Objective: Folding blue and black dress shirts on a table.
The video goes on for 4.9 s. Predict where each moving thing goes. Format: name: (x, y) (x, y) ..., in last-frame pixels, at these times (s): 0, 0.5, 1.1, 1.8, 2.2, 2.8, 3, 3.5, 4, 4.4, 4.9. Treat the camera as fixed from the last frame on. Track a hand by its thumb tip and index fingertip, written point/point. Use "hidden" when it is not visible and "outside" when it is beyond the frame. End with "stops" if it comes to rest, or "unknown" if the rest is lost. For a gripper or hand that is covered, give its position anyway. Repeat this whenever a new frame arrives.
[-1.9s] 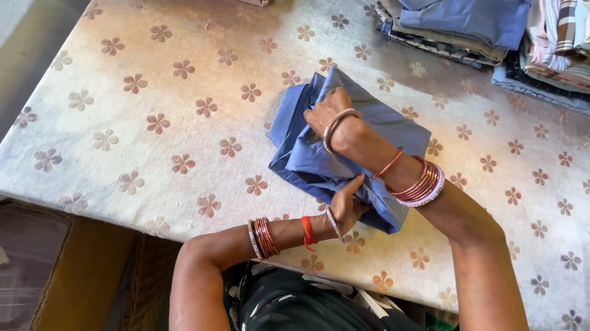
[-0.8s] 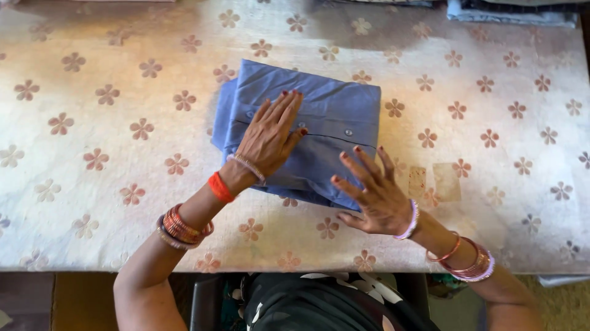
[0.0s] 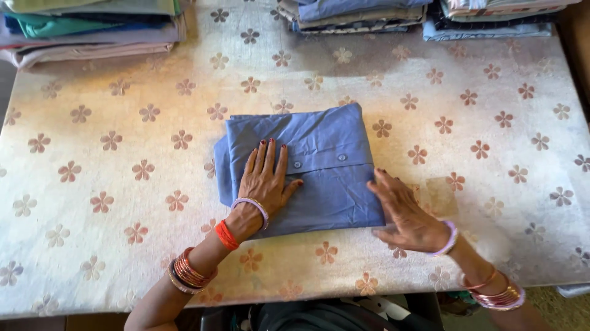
left hand: (300, 178)/(281, 144) (292, 147)/(269, 116) (291, 144)/(268, 112) (281, 145)/(261, 116) (263, 139)/(239, 115) (242, 124)/(238, 120) (239, 118)/(236, 118) (236, 113)/(237, 108) (242, 122)/(245, 102) (304, 174)/(299, 142) (310, 184)/(305, 150)
right hand: (372, 234)/(372, 183) (362, 112)/(354, 102) (362, 93)/(372, 114) (340, 223)/(336, 167) (368, 239)/(367, 179) (327, 175)/(329, 134) (326, 175)/(328, 134) (325, 172)/(328, 134) (325, 171)/(330, 132) (309, 242)/(290, 206) (349, 267)/(323, 245)

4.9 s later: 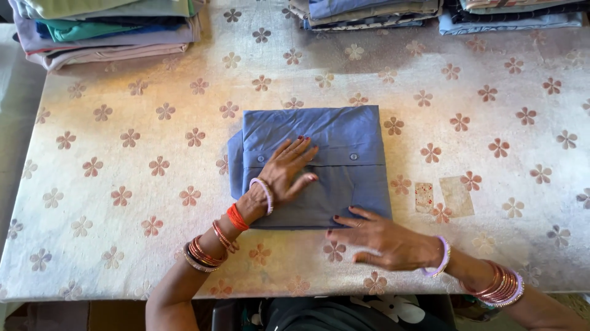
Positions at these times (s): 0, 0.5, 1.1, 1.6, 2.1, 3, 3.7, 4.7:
blue dress shirt: (312, 167) (312, 167) (312, 167) (312, 167) (318, 164) (313, 162) (328, 146) (331, 145)
left hand: (317, 179)/(312, 145) (296, 137)/(295, 115) (251, 115)/(238, 92) (228, 143)/(256, 146) (267, 176)/(276, 205) (287, 175)/(289, 157) (247, 122)/(244, 98) (295, 206)/(302, 176)
right hand: (355, 264)/(330, 241) (343, 144)/(340, 112) (370, 132)/(388, 95) (375, 177)/(381, 150) (373, 165)/(372, 152) (385, 165)/(366, 167) (406, 141)/(392, 146) (378, 238)/(364, 202)

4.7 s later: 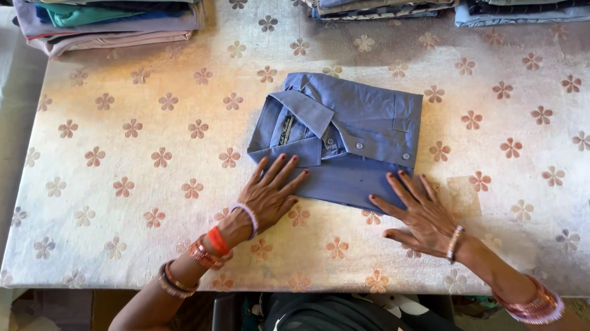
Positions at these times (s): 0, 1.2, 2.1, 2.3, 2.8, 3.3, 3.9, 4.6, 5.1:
left hand: (300, 202)/(308, 172) (326, 117)/(299, 85) (311, 109)/(288, 82) (304, 107)/(287, 77) (323, 145)/(334, 123) (311, 139)/(313, 116) (314, 154)/(310, 119) (316, 148)/(312, 116) (323, 148)/(314, 115)
right hand: (384, 236)/(371, 199) (377, 120)/(379, 88) (381, 123)/(386, 89) (391, 124)/(395, 86) (341, 221)/(326, 190) (369, 212)/(356, 198) (337, 139)/(319, 141) (335, 135)/(326, 128) (327, 137)/(326, 130)

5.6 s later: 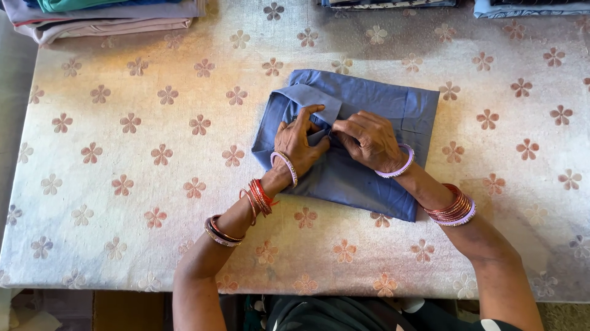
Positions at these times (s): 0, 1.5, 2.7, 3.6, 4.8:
left hand: (326, 143)/(320, 106) (323, 133)/(323, 120) (323, 137)/(330, 128) (322, 149)/(346, 131) (297, 158)/(287, 113)
right hand: (335, 133)/(335, 126) (340, 149)/(337, 124) (380, 206)/(375, 179) (380, 189)/(391, 137) (403, 192)/(407, 145)

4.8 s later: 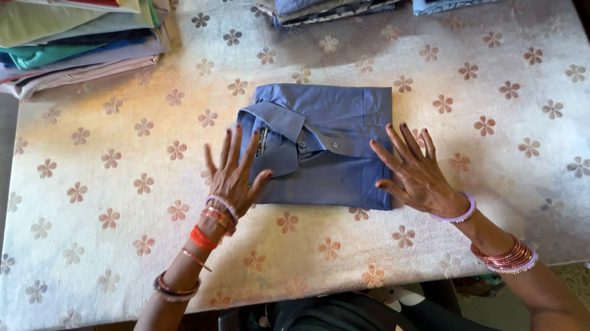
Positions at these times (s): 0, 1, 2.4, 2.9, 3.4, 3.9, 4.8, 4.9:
blue dress shirt: (317, 146) (317, 146) (317, 146) (317, 150) (324, 121) (316, 93) outside outside
left hand: (273, 173)/(257, 133) (265, 90)/(264, 69) (348, 249)/(359, 226) (367, 271)/(389, 239) (323, 189)/(334, 166) (290, 130)/(297, 112) outside outside
right hand: (375, 190)/(370, 145) (360, 103)/(359, 74) (376, 182)/(389, 142) (376, 166)/(388, 130) (375, 148)/(386, 96) (381, 111)/(387, 61) outside outside

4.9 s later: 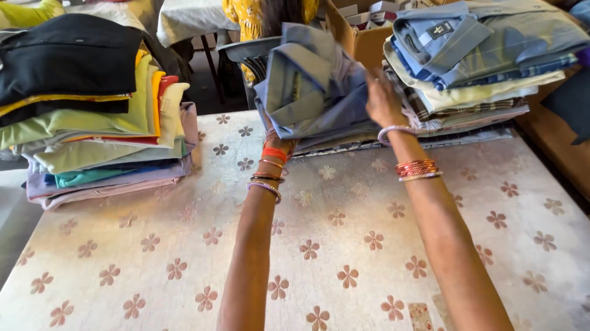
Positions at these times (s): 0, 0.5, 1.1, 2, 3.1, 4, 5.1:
blue dress shirt: (313, 83) (318, 96) (321, 97) (315, 98) (324, 101) (333, 102) (333, 102)
left hand: (287, 125)/(294, 124) (279, 137)/(274, 129) (253, 93)/(266, 107) (268, 95)/(261, 74) (300, 132)/(304, 129) (294, 95)/(297, 87) (317, 93)/(314, 69)
right hand: (378, 91)/(372, 61) (361, 94)/(362, 79) (359, 96)/(364, 77) (371, 94)/(368, 74) (381, 127)/(381, 112) (346, 150)/(344, 127) (338, 159)/(339, 136)

